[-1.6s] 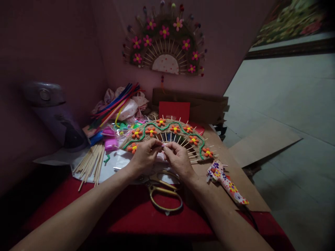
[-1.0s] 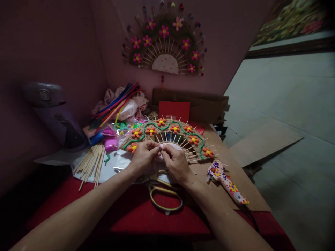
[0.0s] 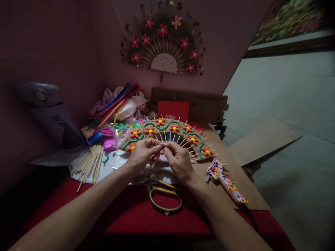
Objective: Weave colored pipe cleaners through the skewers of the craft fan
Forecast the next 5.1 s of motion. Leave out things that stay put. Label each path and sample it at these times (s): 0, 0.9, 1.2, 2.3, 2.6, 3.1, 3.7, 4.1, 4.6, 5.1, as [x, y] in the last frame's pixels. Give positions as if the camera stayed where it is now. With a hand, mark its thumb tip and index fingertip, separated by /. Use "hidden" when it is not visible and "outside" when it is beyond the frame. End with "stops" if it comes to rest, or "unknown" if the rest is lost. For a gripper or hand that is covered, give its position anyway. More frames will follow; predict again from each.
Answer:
small pink clay piece: [163, 145] [161, 149] [165, 152] [163, 145] [163, 144] [161, 145] [160, 145] [163, 151] [163, 147] [164, 148]
left hand: [165, 144]/[163, 146] [166, 149]/[159, 150] [167, 154]/[161, 156] [166, 147]/[163, 149] [165, 145]/[161, 149] [162, 143]/[161, 145] [162, 143]/[158, 146] [162, 154]/[160, 155] [164, 145]/[160, 149] [165, 147]/[164, 147]
right hand: [164, 148]/[161, 151] [164, 154]/[163, 157] [166, 149]/[166, 153] [163, 148]/[161, 153] [164, 148]/[161, 152] [164, 148]/[162, 150] [163, 150]/[161, 150] [167, 150]/[164, 152] [162, 149]/[159, 152] [164, 149]/[162, 154]

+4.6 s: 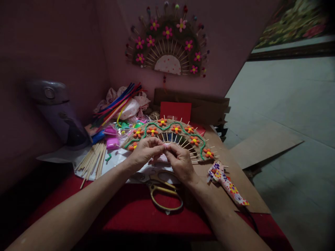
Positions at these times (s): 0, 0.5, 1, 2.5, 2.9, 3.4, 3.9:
left hand: [167, 145]/[163, 149] [167, 147]/[166, 147] [168, 149]/[166, 148] [165, 151]/[166, 151] [164, 153]/[160, 157] [166, 148]/[162, 158] [165, 153]/[160, 161]

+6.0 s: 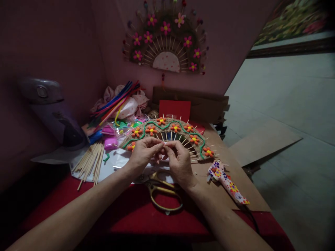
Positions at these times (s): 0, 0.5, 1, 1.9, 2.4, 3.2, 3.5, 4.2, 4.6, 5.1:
right hand: [166, 146]/[164, 147] [166, 148]/[165, 148] [171, 150]/[164, 149] [164, 148]/[165, 154] [163, 151]/[163, 153] [163, 147]/[164, 149] [161, 148]/[166, 150] [163, 147]/[167, 146] stops

